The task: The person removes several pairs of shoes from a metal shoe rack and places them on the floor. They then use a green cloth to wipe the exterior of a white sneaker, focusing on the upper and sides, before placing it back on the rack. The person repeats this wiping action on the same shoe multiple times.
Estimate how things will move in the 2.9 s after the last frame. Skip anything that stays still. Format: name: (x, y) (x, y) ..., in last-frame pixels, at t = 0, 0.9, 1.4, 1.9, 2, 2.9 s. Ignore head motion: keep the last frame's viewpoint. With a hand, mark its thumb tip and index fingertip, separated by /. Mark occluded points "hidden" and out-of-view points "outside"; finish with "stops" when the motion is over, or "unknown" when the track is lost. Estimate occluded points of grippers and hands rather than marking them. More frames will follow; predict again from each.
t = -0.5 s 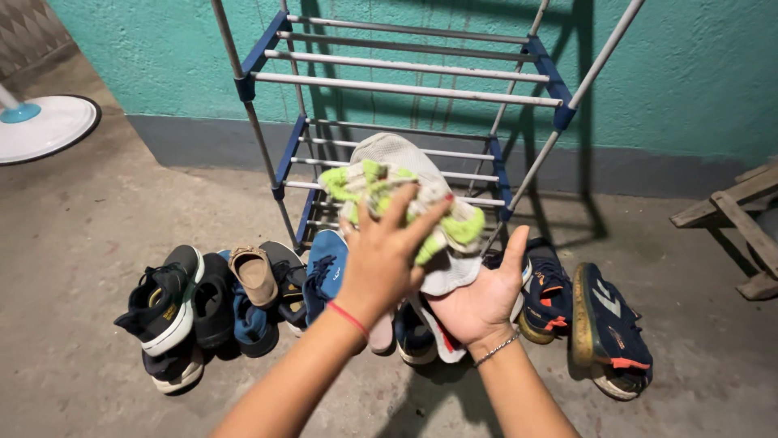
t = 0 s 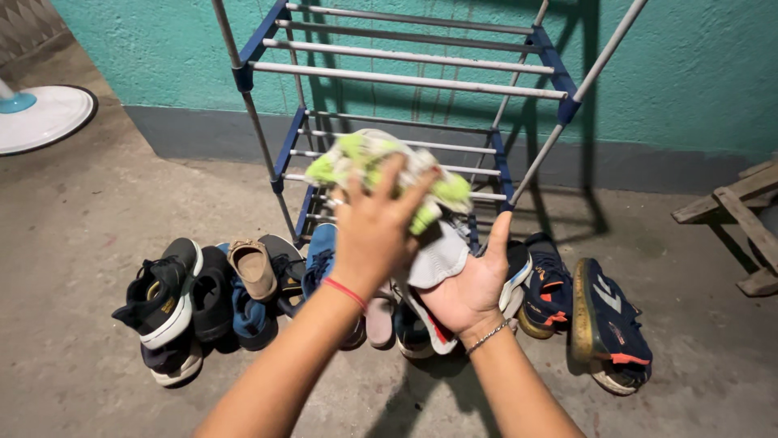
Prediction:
white sneaker: (435, 251) (427, 222) (431, 220) (439, 203) (437, 211) (440, 243)
green and white cloth: (379, 168) (370, 213) (378, 192) (377, 275) (367, 280) (329, 275)
left hand: (414, 233)/(434, 173) (377, 269)/(384, 205) (392, 241)/(402, 179) (395, 334)/(411, 310) (379, 333)/(396, 311) (355, 310)/(356, 275)
right hand: (513, 212)/(419, 195) (511, 203)/(421, 182) (518, 202)/(435, 179) (523, 205)/(464, 172) (514, 214)/(463, 185) (489, 225)/(453, 210)

